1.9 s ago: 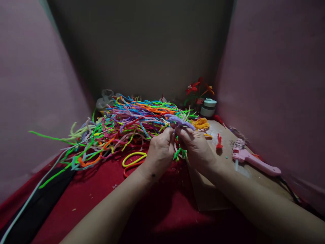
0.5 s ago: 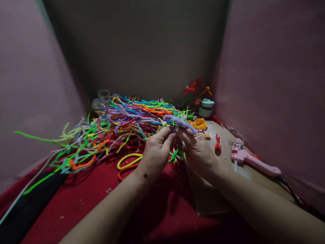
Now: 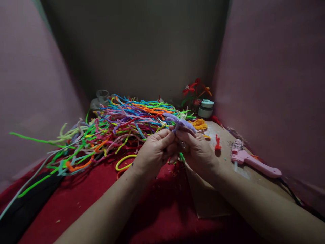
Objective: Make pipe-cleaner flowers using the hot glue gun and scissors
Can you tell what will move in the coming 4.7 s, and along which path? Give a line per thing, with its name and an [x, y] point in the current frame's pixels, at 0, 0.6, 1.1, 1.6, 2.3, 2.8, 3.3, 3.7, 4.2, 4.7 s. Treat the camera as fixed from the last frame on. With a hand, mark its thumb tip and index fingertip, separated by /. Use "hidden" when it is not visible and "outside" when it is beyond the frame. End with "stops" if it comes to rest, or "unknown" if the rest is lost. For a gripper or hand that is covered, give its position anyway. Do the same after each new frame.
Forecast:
left hand: [178, 131]/[179, 138] [179, 138]/[181, 141] [174, 139]/[174, 148] [178, 133]/[175, 143] [179, 140]/[176, 142] [176, 136]/[174, 143] [179, 135]/[181, 142] [171, 132]/[170, 125] [170, 135]/[169, 134] [170, 137]/[172, 135]

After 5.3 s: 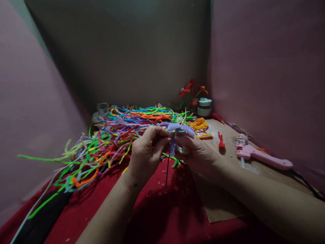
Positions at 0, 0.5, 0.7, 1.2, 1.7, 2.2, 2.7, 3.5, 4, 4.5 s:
left hand: [169, 140]/[169, 137] [170, 141]/[168, 141] [171, 139]/[170, 134] [162, 134]/[162, 136] [180, 143]/[175, 137] [175, 138]/[177, 144] [175, 139]/[176, 147] [175, 142]/[175, 151] [178, 136]/[175, 148] [176, 140]/[178, 148]
right hand: [177, 139]/[175, 136] [176, 138]/[175, 134] [176, 138]/[174, 133] [177, 136]/[177, 131] [179, 134]/[179, 132] [174, 138]/[170, 135] [176, 136]/[173, 136] [175, 136]/[173, 133] [177, 134]/[175, 137] [177, 136]/[178, 141]

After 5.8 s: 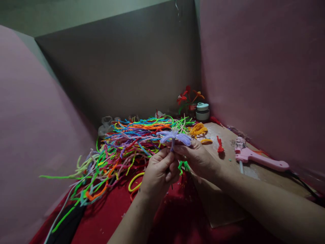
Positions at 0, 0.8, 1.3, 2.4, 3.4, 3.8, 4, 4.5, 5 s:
left hand: [175, 152]/[176, 157] [179, 154]/[181, 158] [175, 153]/[174, 162] [174, 153]/[175, 154] [173, 151]/[173, 160] [173, 150]/[175, 158] [173, 152]/[175, 159] [175, 156]/[175, 163] [174, 155]/[174, 165]

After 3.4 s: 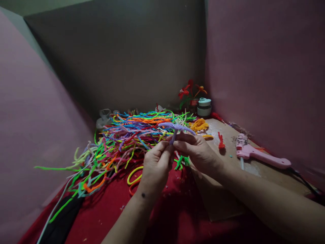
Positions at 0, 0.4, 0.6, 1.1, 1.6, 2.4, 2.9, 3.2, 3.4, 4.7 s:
left hand: [175, 145]/[174, 154] [175, 144]/[176, 153] [174, 146]/[177, 153] [176, 151]/[176, 158] [175, 149]/[175, 159] [174, 147]/[176, 153] [180, 153]/[179, 153] [176, 152]/[178, 158] [175, 148]/[177, 158] [174, 147]/[178, 151]

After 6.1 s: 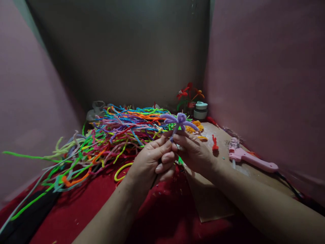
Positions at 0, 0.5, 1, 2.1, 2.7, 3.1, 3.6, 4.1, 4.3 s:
left hand: [173, 142]/[175, 147] [172, 148]/[174, 152] [175, 140]/[174, 149] [175, 144]/[174, 148] [171, 140]/[171, 150] [171, 139]/[170, 147] [173, 141]/[173, 150] [170, 140]/[168, 153] [171, 139]/[166, 151]
right hand: [174, 137]/[170, 137] [171, 136]/[167, 138] [173, 136]/[168, 136] [172, 137]/[169, 138] [171, 140]/[167, 138] [171, 138]/[165, 136] [172, 137]/[168, 136] [168, 143]/[163, 136] [169, 138]/[164, 136]

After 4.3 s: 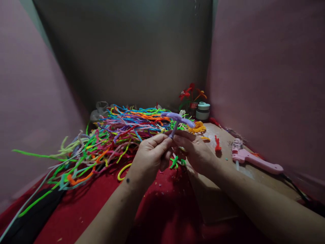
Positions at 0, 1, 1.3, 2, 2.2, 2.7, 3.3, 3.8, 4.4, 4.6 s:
left hand: [175, 139]/[170, 151] [171, 145]/[172, 152] [176, 140]/[174, 151] [176, 144]/[177, 147] [175, 143]/[177, 146] [176, 140]/[175, 148] [172, 147]/[174, 151] [175, 140]/[176, 147] [176, 143]/[178, 150] [171, 147]/[174, 147]
right hand: [173, 138]/[168, 136] [173, 138]/[168, 136] [176, 138]/[170, 135] [176, 138]/[176, 136] [176, 138]/[175, 137] [177, 139]/[174, 137] [175, 138]/[174, 136] [174, 139]/[171, 136] [176, 139]/[175, 136] [175, 139]/[174, 138]

